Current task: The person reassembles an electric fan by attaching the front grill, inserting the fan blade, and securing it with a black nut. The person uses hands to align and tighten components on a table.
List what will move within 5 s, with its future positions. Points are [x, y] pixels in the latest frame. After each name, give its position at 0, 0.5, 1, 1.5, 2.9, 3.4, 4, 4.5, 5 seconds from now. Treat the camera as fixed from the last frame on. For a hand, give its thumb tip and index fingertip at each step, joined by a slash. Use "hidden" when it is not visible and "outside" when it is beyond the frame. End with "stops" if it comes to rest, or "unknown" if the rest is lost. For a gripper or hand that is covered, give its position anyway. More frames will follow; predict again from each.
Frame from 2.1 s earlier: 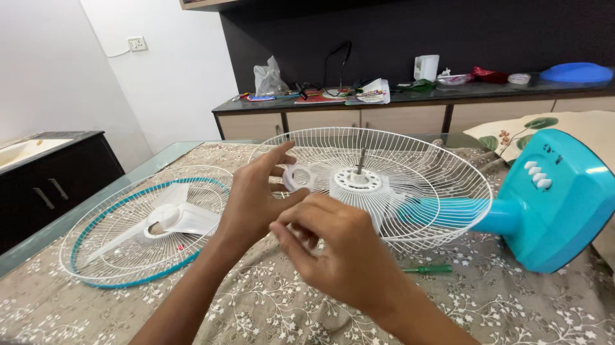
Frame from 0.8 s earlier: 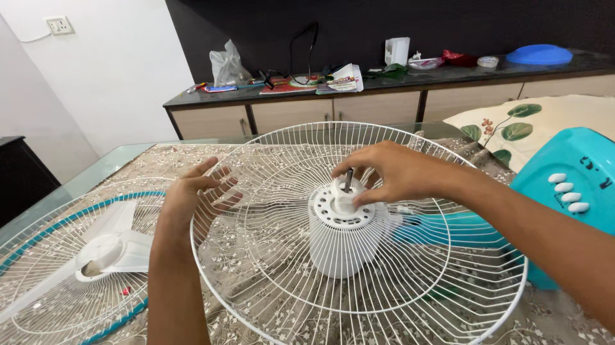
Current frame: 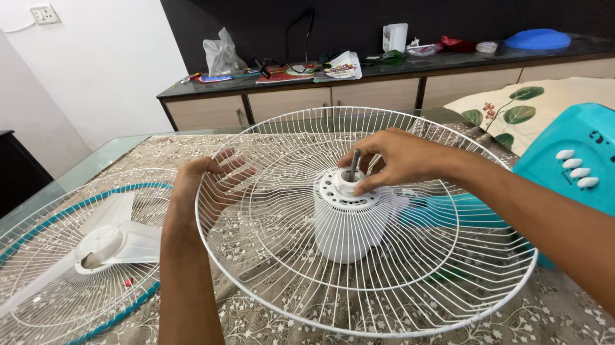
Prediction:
left hand: [219, 168]/[235, 151] [218, 167]/[234, 149] [219, 168]/[234, 149] [218, 167]/[232, 151] [219, 167]/[233, 149] [218, 166]/[233, 148] [217, 165]/[233, 148] [216, 170]/[225, 139] [216, 170]/[226, 139]
right hand: [357, 195]/[340, 164] [353, 200]/[354, 171] [358, 196]/[373, 178] [363, 201]/[371, 175] [359, 197]/[353, 182] [355, 189]/[343, 164] [375, 174]/[347, 149] [378, 175]/[346, 148] [377, 182]/[338, 148]

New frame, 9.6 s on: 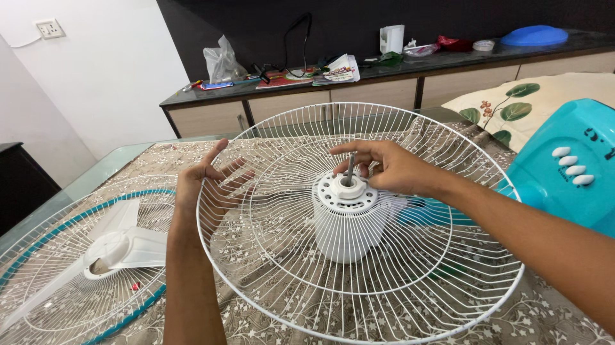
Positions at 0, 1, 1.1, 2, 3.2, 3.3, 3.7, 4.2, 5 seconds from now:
white wire rear grill: [354, 206] [357, 208] [356, 208] [356, 206] [363, 209] [363, 208] [359, 211] [355, 203] [350, 184]
teal table fan body with white motor: [508, 208] [508, 208] [508, 208] [508, 208] [508, 208] [508, 208] [539, 219] [538, 177] [515, 161]
left hand: [217, 175]/[226, 141] [217, 176]/[230, 142] [218, 176]/[230, 142] [217, 173]/[228, 140] [220, 174]/[234, 157] [220, 174]/[234, 161] [218, 182]/[221, 161] [218, 182]/[218, 143] [225, 185]/[217, 147]
right hand: [369, 188]/[331, 153] [375, 185]/[338, 150] [375, 184]/[341, 152] [376, 185]/[337, 150] [514, 203]/[492, 167] [504, 207]/[479, 164] [496, 230]/[479, 197] [476, 190]/[474, 159] [451, 177]/[448, 150]

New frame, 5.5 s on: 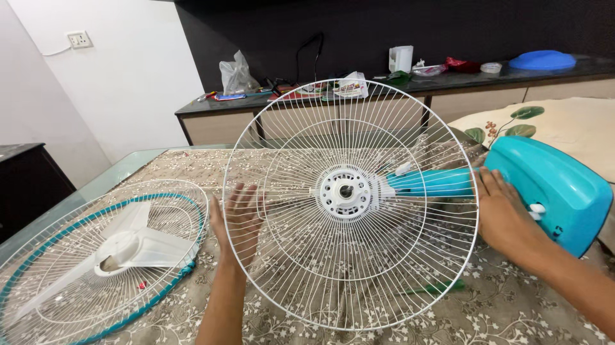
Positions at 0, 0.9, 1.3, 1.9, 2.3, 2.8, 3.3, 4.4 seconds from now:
teal table fan body with white motor: [500, 184] [480, 179] stops
left hand: [210, 200]/[243, 184] [293, 215]/[327, 219] [293, 214]/[327, 220] [294, 214]/[328, 221] [293, 214]/[330, 221] [290, 213]/[326, 217] [290, 213]/[326, 217] [280, 212]/[314, 208]
right hand: [478, 206]/[475, 170] [331, 208]/[344, 178] [327, 206]/[347, 180] [342, 209]/[340, 169] [344, 210]/[342, 176] [328, 209]/[345, 171] [343, 206]/[337, 169] [348, 209]/[350, 185]

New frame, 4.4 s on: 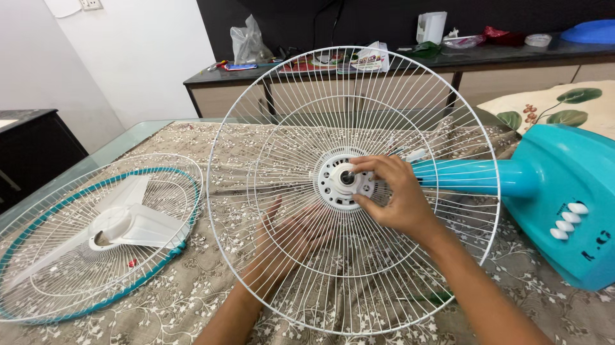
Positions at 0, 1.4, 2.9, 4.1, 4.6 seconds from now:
left hand: [274, 198]/[313, 196] [267, 196]/[301, 189] stops
right hand: [349, 201]/[353, 174] [343, 198]/[348, 152] [347, 195]/[367, 186] [352, 196]/[347, 160] [347, 198]/[356, 168]

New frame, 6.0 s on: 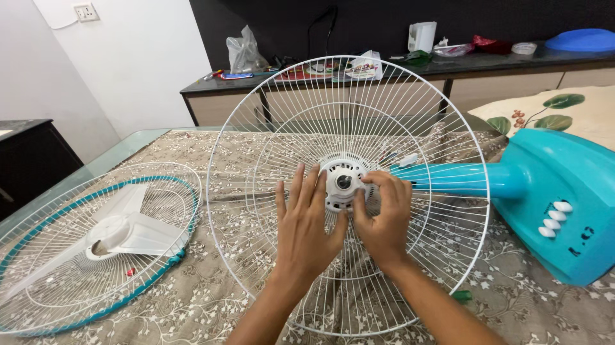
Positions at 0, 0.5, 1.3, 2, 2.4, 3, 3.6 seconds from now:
left hand: [338, 207]/[320, 176] [333, 195]/[327, 170] [324, 178]/[328, 171] [350, 198]/[331, 155] [344, 199]/[334, 154] [331, 187]/[333, 163] [358, 202]/[323, 150]
right hand: [357, 193]/[364, 181] [359, 197]/[360, 190] [349, 206]/[351, 203] [349, 204]/[356, 166] [348, 204]/[356, 173] [352, 202]/[355, 190] [359, 202]/[356, 161]

